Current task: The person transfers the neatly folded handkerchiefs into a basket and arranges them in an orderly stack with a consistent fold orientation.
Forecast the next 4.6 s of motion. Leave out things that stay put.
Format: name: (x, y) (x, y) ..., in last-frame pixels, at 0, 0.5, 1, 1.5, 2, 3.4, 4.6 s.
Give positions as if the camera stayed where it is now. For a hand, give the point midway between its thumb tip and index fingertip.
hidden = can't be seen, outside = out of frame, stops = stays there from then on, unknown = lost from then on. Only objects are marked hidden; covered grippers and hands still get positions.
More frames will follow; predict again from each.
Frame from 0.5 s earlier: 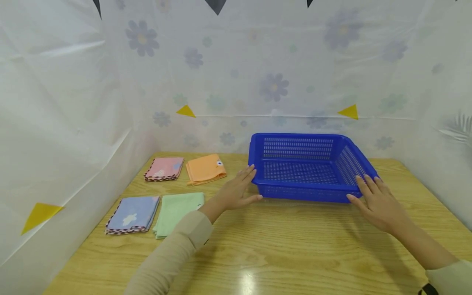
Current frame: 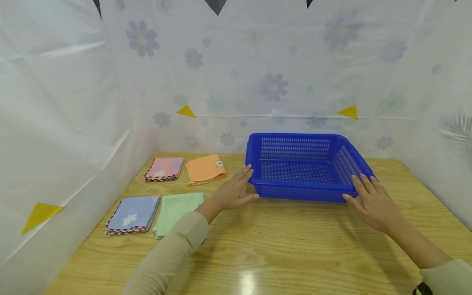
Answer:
blue plastic basket: (308, 167) (304, 166) (303, 167) hidden hidden (292, 167) (286, 167)

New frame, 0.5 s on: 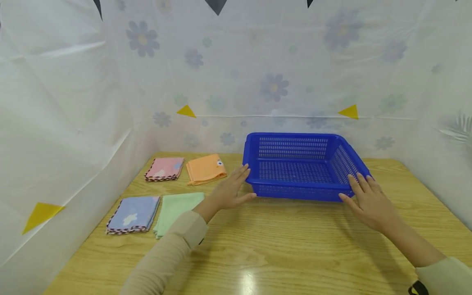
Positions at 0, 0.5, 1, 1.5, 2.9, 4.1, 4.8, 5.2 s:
blue plastic basket: (305, 166) (303, 167) hidden hidden (292, 166) (286, 167) stops

